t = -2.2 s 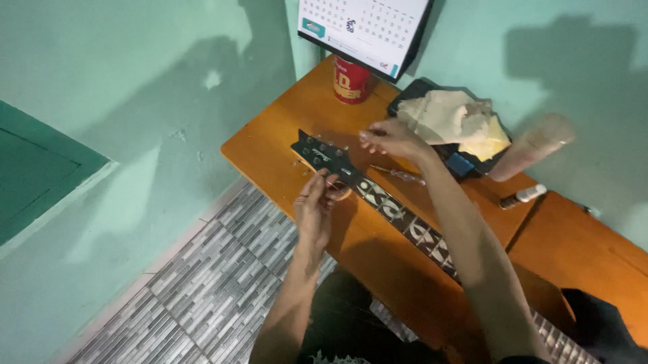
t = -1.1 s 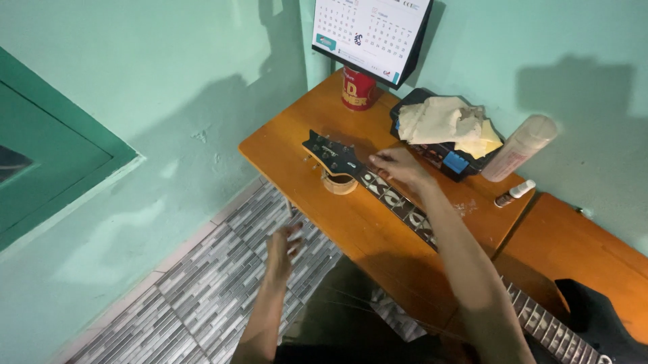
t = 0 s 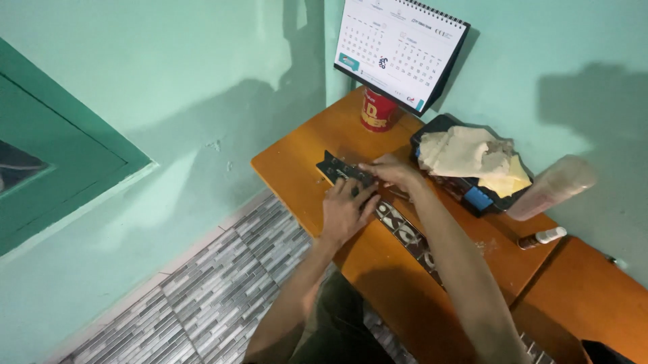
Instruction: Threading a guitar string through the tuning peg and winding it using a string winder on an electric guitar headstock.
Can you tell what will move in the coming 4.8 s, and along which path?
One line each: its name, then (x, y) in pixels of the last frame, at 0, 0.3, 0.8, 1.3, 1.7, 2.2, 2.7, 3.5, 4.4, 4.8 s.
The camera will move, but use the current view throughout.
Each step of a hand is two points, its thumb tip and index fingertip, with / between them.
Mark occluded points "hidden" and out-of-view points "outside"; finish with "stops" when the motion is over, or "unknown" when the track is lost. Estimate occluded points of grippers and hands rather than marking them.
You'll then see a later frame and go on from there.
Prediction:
left hand: (378, 197)/(374, 191) (376, 193)/(372, 188) (374, 193)/(371, 191) (377, 193)/(369, 182) (376, 193)/(371, 189) (375, 195)/(367, 192) (376, 196)/(373, 192) (395, 215)/(387, 208) (371, 201)/(366, 182) (369, 200)/(366, 182)

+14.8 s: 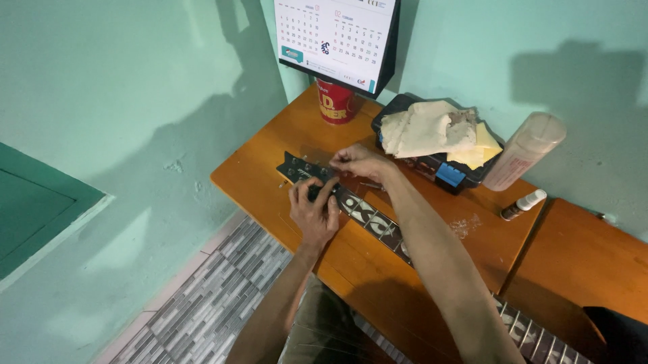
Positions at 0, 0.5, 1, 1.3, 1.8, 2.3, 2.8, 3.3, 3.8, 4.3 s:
right hand: (329, 166)/(330, 169) (318, 163)/(334, 170) (329, 165)/(329, 166) (325, 164)/(331, 168) (326, 163)/(331, 172) (326, 162)/(335, 171) (335, 170)/(327, 162) (332, 164)/(334, 170) (341, 171)/(333, 162) (329, 166)/(339, 174)

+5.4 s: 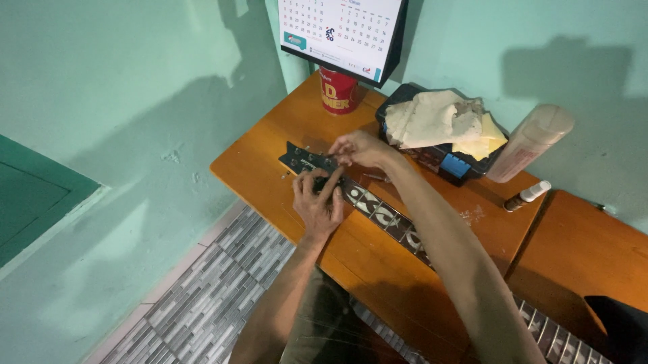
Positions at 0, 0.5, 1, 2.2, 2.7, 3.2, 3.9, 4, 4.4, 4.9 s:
thin metal guitar string: (339, 171) (335, 169) (354, 184) (342, 172) stops
left hand: (336, 189)/(342, 173) (334, 188)/(338, 170) (353, 199)/(360, 183) (341, 194)/(344, 171) stops
right hand: (341, 161)/(332, 153) (335, 157)/(330, 153) (341, 161)/(326, 158) (322, 153)/(334, 162) (337, 156)/(334, 158) (322, 152)/(332, 165) (320, 155)/(331, 163) (316, 152)/(329, 159) (335, 158)/(330, 157) (319, 154)/(331, 157)

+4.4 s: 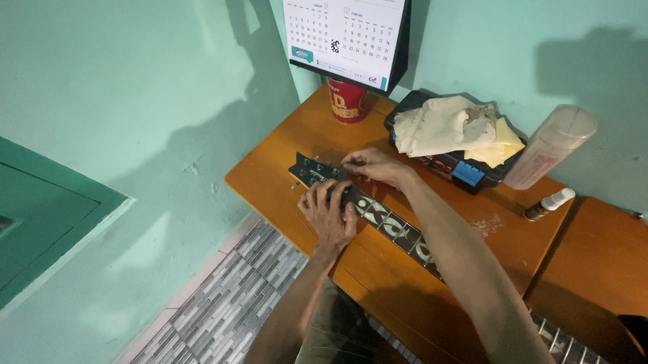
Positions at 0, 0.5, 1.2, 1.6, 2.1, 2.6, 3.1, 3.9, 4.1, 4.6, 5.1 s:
right hand: (345, 168)/(341, 167) (330, 164)/(343, 166) (331, 162)/(345, 165) (340, 167)/(340, 163) (336, 165)/(345, 172) (350, 168)/(340, 167) (332, 162)/(344, 171) (332, 164)/(347, 167) (339, 161)/(342, 166) (331, 162)/(347, 170) (342, 167)/(339, 163)

